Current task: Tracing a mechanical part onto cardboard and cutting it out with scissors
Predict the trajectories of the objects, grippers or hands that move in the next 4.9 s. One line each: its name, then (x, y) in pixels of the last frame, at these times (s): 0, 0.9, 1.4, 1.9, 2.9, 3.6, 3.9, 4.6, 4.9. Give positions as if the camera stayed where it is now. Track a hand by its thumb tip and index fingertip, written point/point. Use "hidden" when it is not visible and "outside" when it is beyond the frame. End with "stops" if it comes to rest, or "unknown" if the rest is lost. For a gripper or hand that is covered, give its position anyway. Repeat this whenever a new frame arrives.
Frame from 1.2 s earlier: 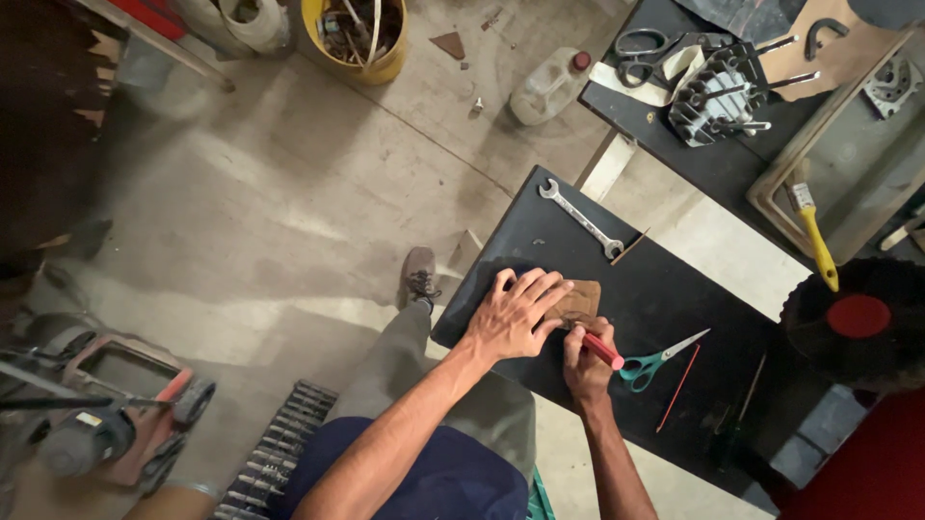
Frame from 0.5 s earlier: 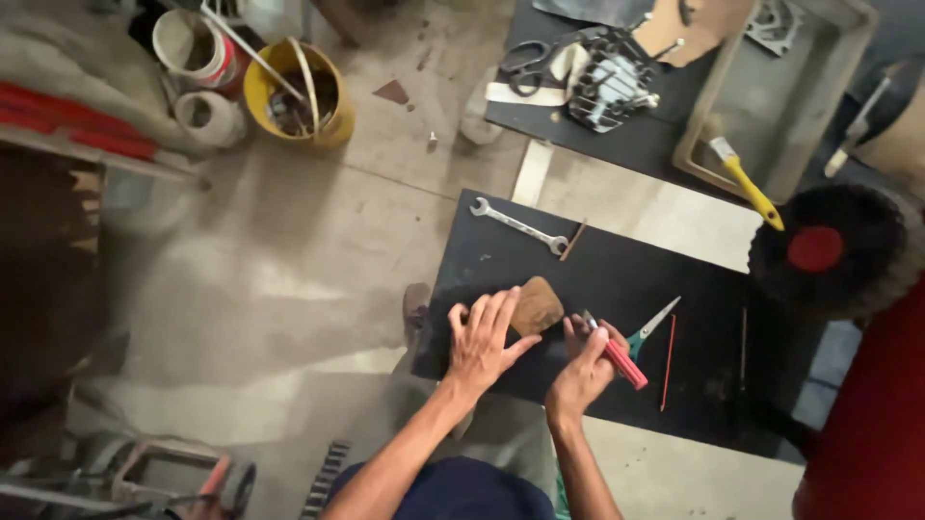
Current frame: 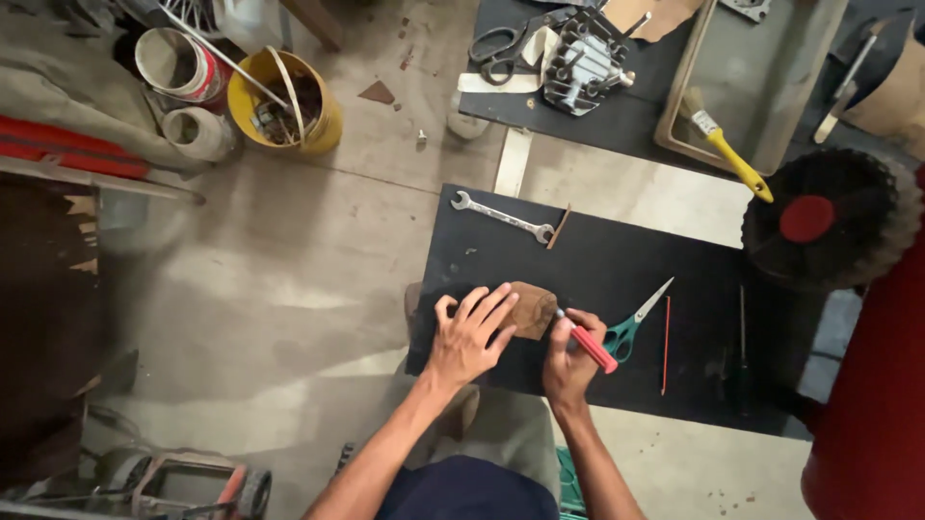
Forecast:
red-handled craft knife: (590, 344) (557, 328) (555, 322) (558, 317) (556, 339) (566, 337) (560, 341) stops
left hand: (517, 328)/(519, 296) (513, 323)/(515, 290) (512, 323)/(516, 289) (510, 320)/(514, 292) stops
right hand: (566, 320)/(573, 315) (538, 306)/(545, 305) (537, 302)/(542, 300) (539, 300)/(544, 299) (536, 318)/(538, 319) (541, 320)/(546, 323) (536, 322)/(542, 325) stops

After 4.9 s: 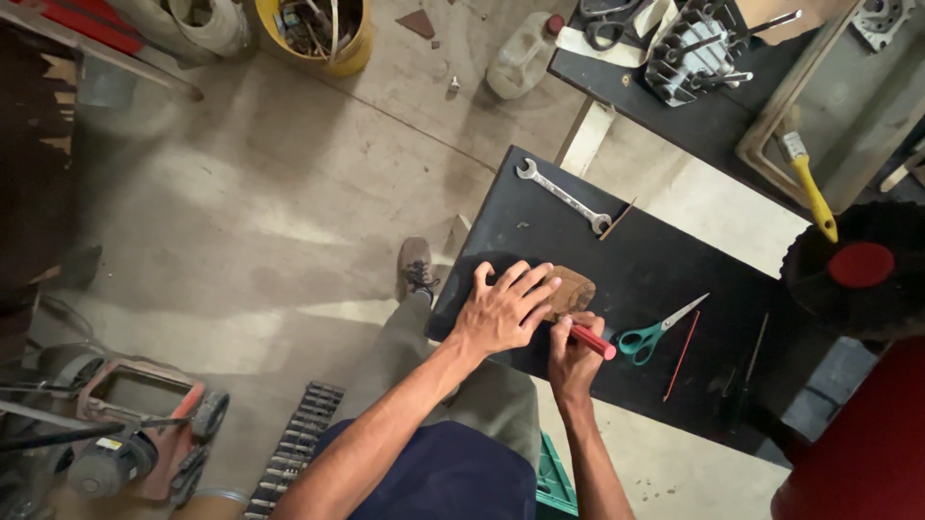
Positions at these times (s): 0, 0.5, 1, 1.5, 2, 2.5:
small brown cardboard piece: (568, 292) (568, 292) (569, 295) (582, 300) (574, 294) (700, 473)
red-handled craft knife: (590, 339) (588, 340) (623, 341) (656, 340) (609, 308) (609, 308)
left hand: (549, 305)/(555, 285) (547, 305)/(557, 283) (550, 305)/(559, 283) (570, 316)/(585, 259) (569, 308)/(568, 289) (704, 494)/(689, 440)
right hand: (569, 317)/(572, 322) (567, 319)/(570, 325) (593, 322)/(591, 327) (644, 339)/(620, 352) (618, 329)/(631, 336) (726, 501)/(695, 466)

